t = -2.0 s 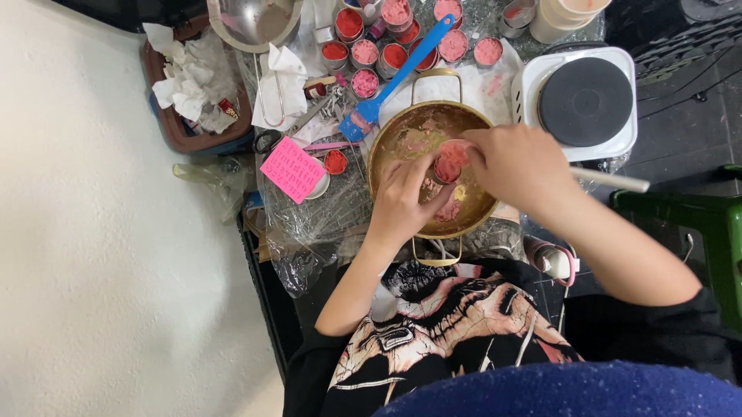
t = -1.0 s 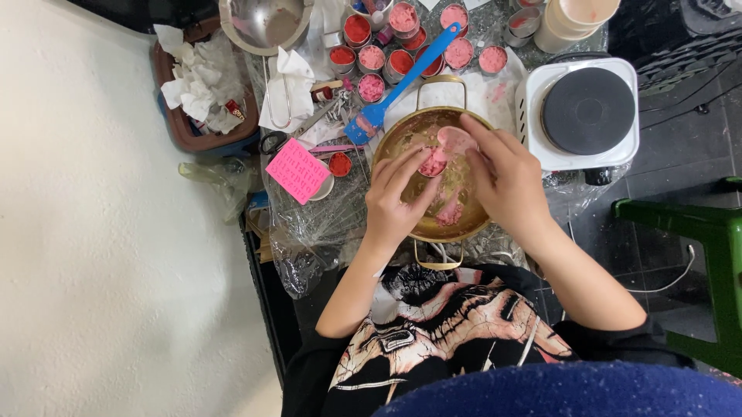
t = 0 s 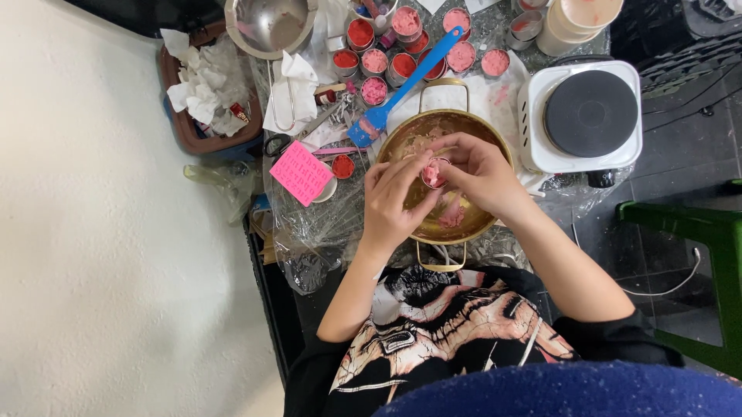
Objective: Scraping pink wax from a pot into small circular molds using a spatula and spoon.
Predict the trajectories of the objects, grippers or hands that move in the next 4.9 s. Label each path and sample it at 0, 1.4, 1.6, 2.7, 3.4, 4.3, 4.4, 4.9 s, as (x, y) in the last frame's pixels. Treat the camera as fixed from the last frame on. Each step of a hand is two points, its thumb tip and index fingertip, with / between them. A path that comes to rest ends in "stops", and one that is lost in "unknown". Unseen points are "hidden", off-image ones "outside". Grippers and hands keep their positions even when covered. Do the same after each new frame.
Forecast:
small round mold of pink wax: (434, 174) (440, 186) (438, 188) (409, 159) (405, 144) (375, 138) (379, 140) (382, 146)
white-handled spoon: (487, 174) (478, 177) (475, 189) (495, 179) (514, 163) (510, 180) (515, 183) (486, 161)
left hand: (438, 189)/(422, 158) (440, 203)/(424, 167) (441, 203)/(425, 169) (419, 171)/(386, 136) (416, 157)/(385, 122) (382, 151)/(373, 112) (384, 152)/(377, 114) (389, 172)/(382, 162)
right hand: (438, 164)/(430, 149) (432, 190)/(422, 157) (437, 190)/(421, 160) (436, 154)/(437, 131) (459, 164)/(450, 150) (467, 163)/(456, 148) (467, 166)/(461, 155) (439, 152)/(421, 139)

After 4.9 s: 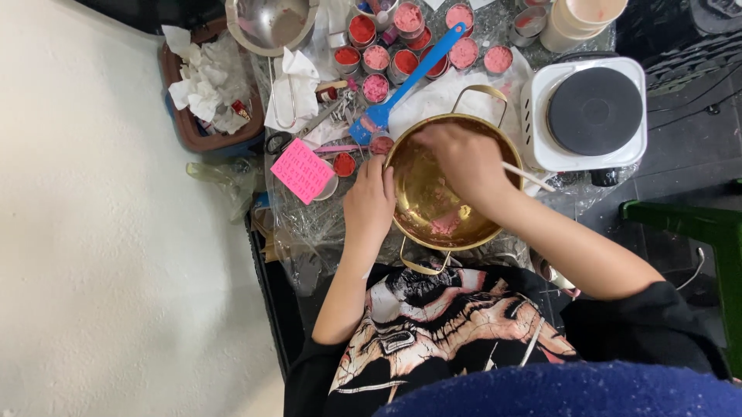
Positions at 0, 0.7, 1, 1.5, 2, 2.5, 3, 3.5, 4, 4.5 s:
gold two-handled pot: (452, 182) (456, 173) (453, 162) (449, 158) stops
white-handled spoon: (487, 159) (480, 178) (509, 159) (480, 165) (476, 154) (513, 158) (511, 168) (495, 189) (514, 185) (509, 190)
left hand: (389, 169)/(382, 160) (391, 155)/(387, 145) (383, 155)/(380, 147) (380, 157)/(375, 150) (380, 158)/(374, 150) (380, 159)/(374, 151) (381, 160)/(375, 151) (383, 153)/(378, 146) stops
right hand: (439, 150)/(421, 136) (430, 190)/(411, 179) (461, 139)/(457, 132) (445, 149)/(425, 132) (441, 130)/(430, 119) (468, 133)/(451, 126) (467, 156)/(448, 143) (449, 186)/(429, 178) (464, 180)/(441, 177) (465, 179)/(450, 168)

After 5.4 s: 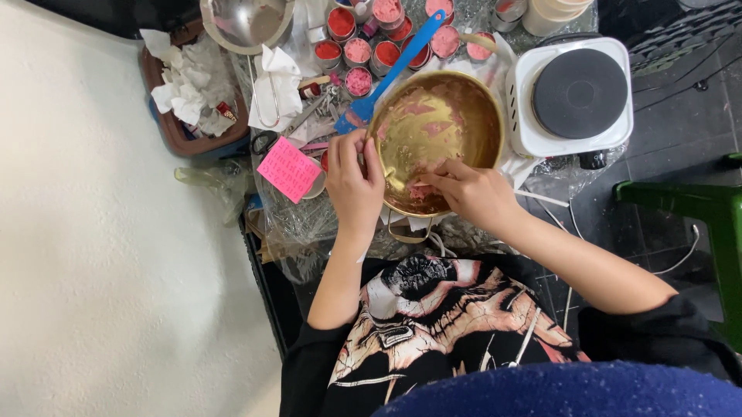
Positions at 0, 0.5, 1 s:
white-handled spoon: (494, 190) (491, 184) (525, 181)
right hand: (445, 188)/(424, 177) (438, 189)/(421, 181) (471, 164)/(463, 156)

